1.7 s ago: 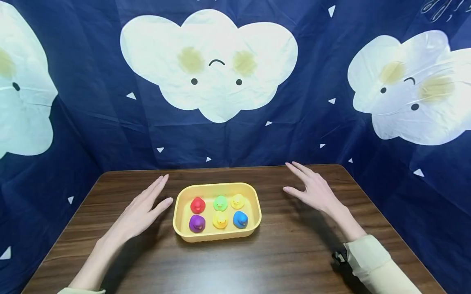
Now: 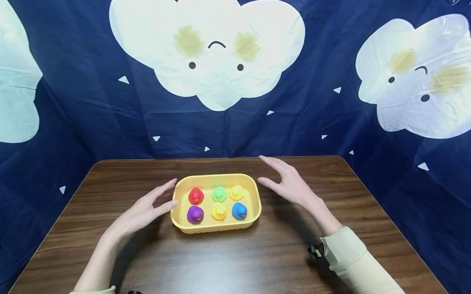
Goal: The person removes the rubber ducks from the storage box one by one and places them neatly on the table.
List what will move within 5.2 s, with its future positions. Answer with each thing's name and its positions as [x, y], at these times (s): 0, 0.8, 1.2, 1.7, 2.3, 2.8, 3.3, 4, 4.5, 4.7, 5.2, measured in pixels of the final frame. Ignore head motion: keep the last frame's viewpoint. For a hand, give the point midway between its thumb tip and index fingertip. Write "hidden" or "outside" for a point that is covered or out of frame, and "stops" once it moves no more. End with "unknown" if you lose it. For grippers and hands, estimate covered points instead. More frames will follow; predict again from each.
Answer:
right hand: [253, 169] [234, 179] [229, 183] [225, 186] [223, 189] [223, 190] [224, 191] [225, 194] [225, 194] [225, 193] [227, 190]

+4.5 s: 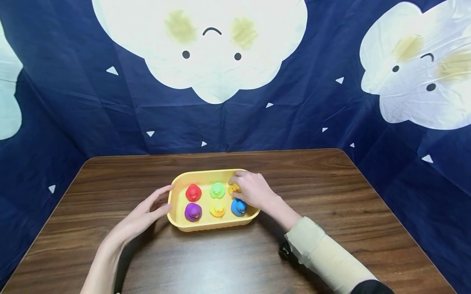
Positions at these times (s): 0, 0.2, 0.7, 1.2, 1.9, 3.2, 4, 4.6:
yellow rubber duck: [235, 189] [235, 189] [236, 187] [239, 181] [252, 176] [269, 175] [271, 180] [272, 183]
right hand: [224, 190] [223, 189] [225, 186] [229, 181] [245, 176] [264, 176] [266, 181] [267, 183]

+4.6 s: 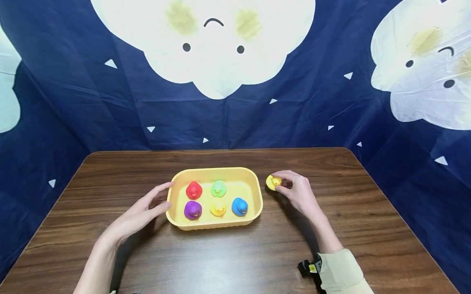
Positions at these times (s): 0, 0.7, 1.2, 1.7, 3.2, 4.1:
right hand: [269, 182] [266, 186] [265, 187] [265, 187] [259, 176] [249, 185]

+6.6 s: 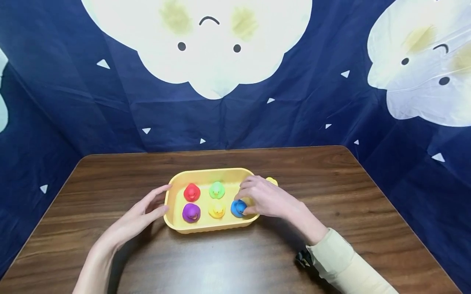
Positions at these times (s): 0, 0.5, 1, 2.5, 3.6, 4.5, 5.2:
blue rubber duck: [238, 208] [239, 208] [239, 208] [240, 195] [254, 181] [271, 176] [279, 178]
right hand: [234, 209] [234, 212] [233, 213] [233, 198] [247, 183] [264, 179] [273, 179]

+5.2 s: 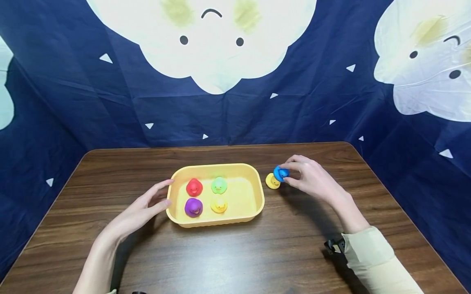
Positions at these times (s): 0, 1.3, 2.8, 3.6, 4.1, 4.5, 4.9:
blue rubber duck: [281, 173] [290, 177] stops
right hand: [276, 175] [284, 177] [285, 181] [285, 175] [278, 165] [275, 163] [270, 165]

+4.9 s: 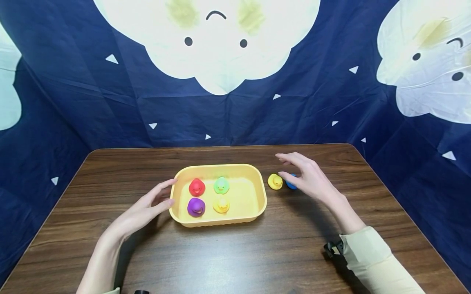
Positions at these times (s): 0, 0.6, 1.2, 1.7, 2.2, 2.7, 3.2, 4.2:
right hand: [272, 166] [261, 168] [248, 170] [236, 172] [224, 181] [215, 189] [213, 195] [212, 202]

